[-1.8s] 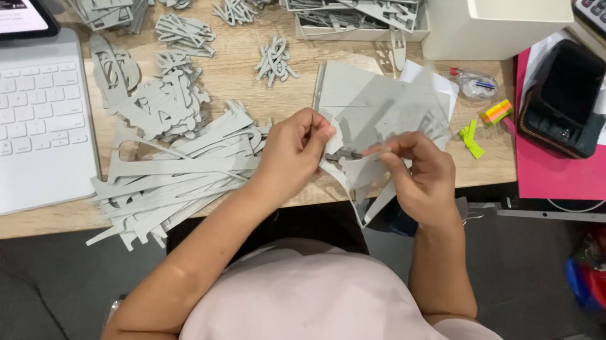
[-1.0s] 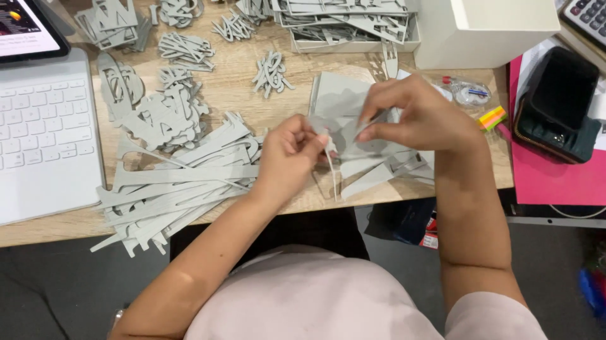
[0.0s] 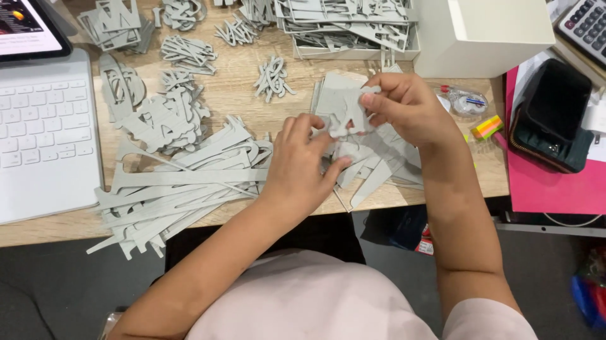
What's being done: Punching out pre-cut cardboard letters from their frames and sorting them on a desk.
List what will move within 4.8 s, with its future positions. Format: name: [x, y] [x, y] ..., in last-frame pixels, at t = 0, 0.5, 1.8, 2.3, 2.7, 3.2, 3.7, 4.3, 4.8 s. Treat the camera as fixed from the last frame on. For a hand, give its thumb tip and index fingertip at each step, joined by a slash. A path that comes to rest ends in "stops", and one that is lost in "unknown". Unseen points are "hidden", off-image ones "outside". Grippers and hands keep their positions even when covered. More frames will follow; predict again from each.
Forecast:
grey pre-cut cardboard sheet: [377, 156] [357, 150] [357, 150] [380, 146] [376, 135] [362, 138] [367, 140] [369, 146] [363, 152]
chunky grey cardboard letter: [350, 111] [300, 119] hidden hidden hidden hidden hidden hidden hidden
small grey cardboard letter: hidden hidden hidden hidden hidden hidden [376, 119] [317, 47] hidden
left hand: [346, 160]/[332, 145] [305, 126]/[295, 131] [222, 110]/[206, 79] [342, 129]/[348, 101] [360, 104]/[365, 110] [358, 105]/[358, 114] [358, 121]/[365, 119] [354, 119]/[361, 101] [361, 112]/[359, 97]
right hand: [359, 99]/[354, 100] [310, 113]/[309, 104] [394, 42]/[391, 37] [374, 107]/[369, 97] [363, 119]/[379, 89] [371, 121]/[374, 119] [386, 114]/[382, 117] [317, 38]/[314, 40] outside/[228, 5]

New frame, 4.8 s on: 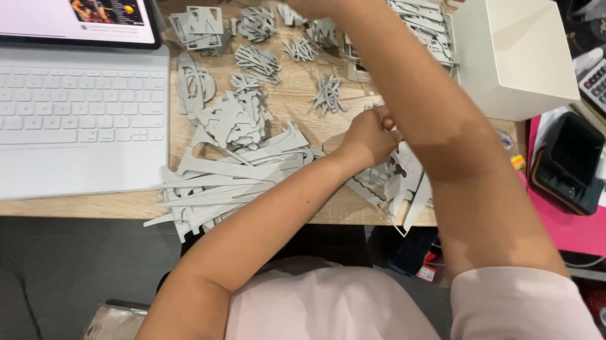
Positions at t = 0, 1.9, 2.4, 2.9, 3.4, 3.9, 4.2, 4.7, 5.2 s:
grey pre-cut cardboard sheet: [402, 170] [407, 165] [411, 154] [410, 159] [406, 156] [403, 159] [409, 166] [405, 179] [409, 173]
thin grey cardboard letter: hidden hidden hidden hidden hidden [421, 131] [457, 117] [325, 88] [335, 96]
left hand: [398, 133]/[396, 119] [403, 148]/[398, 138] [400, 144]/[401, 127] [399, 142]/[405, 139] [407, 130]/[407, 133] [397, 132]/[392, 140] [401, 139]/[395, 134] [402, 147]/[391, 144] [403, 150]/[393, 144]

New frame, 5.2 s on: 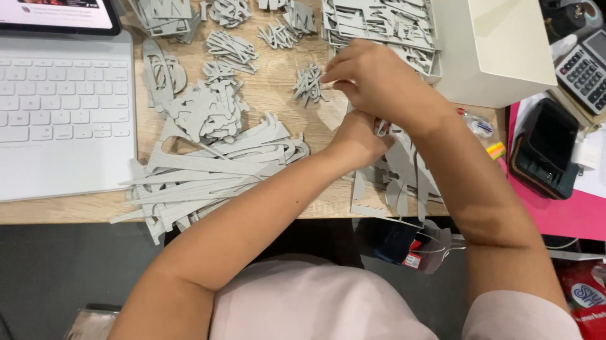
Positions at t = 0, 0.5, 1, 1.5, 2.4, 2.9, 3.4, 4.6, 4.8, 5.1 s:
grey pre-cut cardboard sheet: [398, 161] [401, 155] [400, 154] [400, 151] [399, 150] [394, 158] [384, 168] [372, 140] stops
thin grey cardboard letter: [324, 83] [323, 77] [308, 74] [312, 66] hidden hidden hidden hidden hidden hidden
square grey cardboard letter frame: hidden hidden hidden hidden hidden hidden [393, 110] [366, 49] [356, 43] [353, 42]
left hand: [392, 137]/[382, 132] [392, 138]/[383, 126] [392, 137]/[385, 124] [390, 138]/[386, 124] [387, 137]/[394, 110] [385, 137]/[393, 119] [384, 141]/[407, 118] [361, 65]/[354, 69] [352, 61]/[342, 67] [354, 61]/[344, 61]
right hand: [336, 83]/[324, 78] [329, 85]/[332, 87] [314, 75]/[308, 72] [317, 69]/[316, 68] [422, 86]/[421, 77] [394, 119]/[404, 95] [402, 106]/[400, 110] [401, 43]/[396, 37] [362, 62]/[367, 46] [358, 67]/[369, 52]

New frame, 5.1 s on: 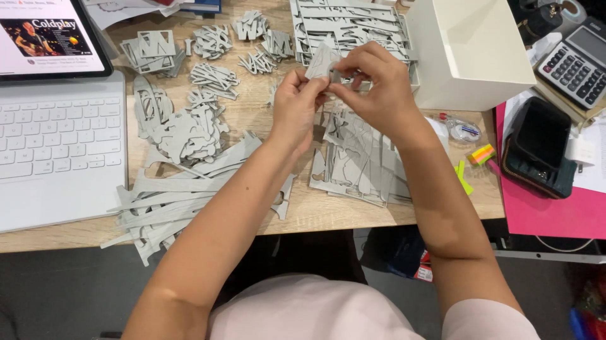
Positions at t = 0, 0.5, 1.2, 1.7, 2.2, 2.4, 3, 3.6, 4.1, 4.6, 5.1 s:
square grey cardboard letter frame: [323, 62] [326, 68] [323, 75] [318, 82] [315, 80] [329, 80] [322, 77] [328, 85] [338, 87] [330, 81] [349, 93]
left hand: [327, 79]/[318, 81] [324, 84]/[314, 71] [325, 84]/[318, 78] [322, 75]/[319, 78] [315, 72]/[313, 70] [329, 86]/[327, 65] [324, 78]/[328, 64] [320, 79]/[317, 66] [324, 84]/[325, 63] [328, 84]/[326, 62] [340, 90]/[347, 84]
right hand: [329, 85]/[337, 70] [364, 53]/[369, 55] [337, 77]/[333, 68] [340, 86]/[335, 88] [363, 85]/[363, 87] [395, 33]/[396, 33] [329, 84]/[329, 77] [371, 43]/[365, 48] [360, 50]/[353, 50] [335, 79]/[328, 75] [384, 26]/[377, 8]

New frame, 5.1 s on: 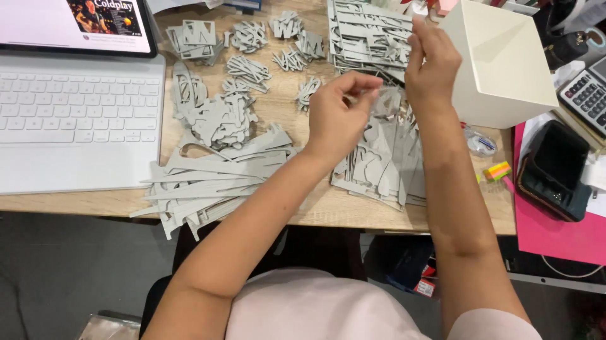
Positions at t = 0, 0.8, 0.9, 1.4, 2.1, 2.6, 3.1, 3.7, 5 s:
grey pre-cut cardboard sheet: [377, 156] [377, 156] [377, 156] [377, 156] [383, 145] [371, 159] [374, 162] [378, 172] [382, 176]
square grey cardboard letter frame: [383, 96] [190, 25] [199, 41] stops
left hand: [375, 93]/[382, 87] [166, 15]/[192, 14] [173, 9]/[192, 11] [331, 93]/[325, 97] [365, 135]/[362, 139] [375, 169]/[357, 155] [379, 164]/[369, 158] [374, 163]/[366, 166] [375, 163]/[376, 178]
right hand: [420, 37]/[415, 20] [430, 51]/[429, 34] [431, 52]/[428, 37] [439, 56]/[434, 54] [417, 150]/[420, 140] [383, 166]/[394, 158] [389, 165]/[392, 163] [392, 166]/[386, 162] [402, 167]/[389, 165]

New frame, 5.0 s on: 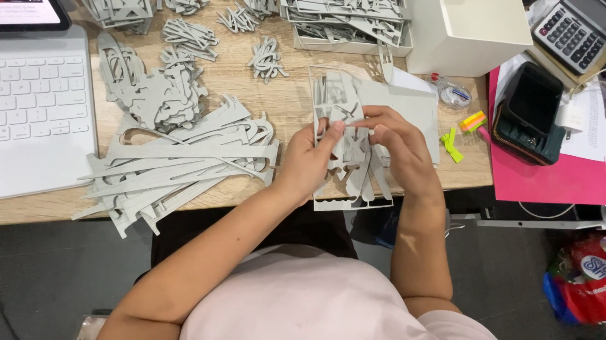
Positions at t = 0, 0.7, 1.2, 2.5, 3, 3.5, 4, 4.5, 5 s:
grey pre-cut cardboard sheet: [350, 140] [346, 140] [351, 137] [358, 137] [352, 148] [347, 136] [359, 122] [374, 129] [366, 129]
small grey cardboard cutout: hidden [357, 153] [370, 133] [327, 36] outside hidden hidden hidden hidden
left hand: [341, 127]/[344, 143] [335, 126]/[344, 136] [348, 157]/[350, 126] [344, 150]/[347, 117] [340, 152]/[348, 128] [327, 147]/[331, 118] [329, 135]/[334, 114] [326, 138]/[340, 114] [323, 138]/[336, 114]
right hand: [370, 128]/[356, 127] [364, 137]/[368, 137] [371, 133]/[371, 126] [326, 22]/[322, 26] outside [403, 17]/[377, 16] [406, 148]/[416, 111] [419, 154]/[431, 122] [409, 148]/[425, 111]

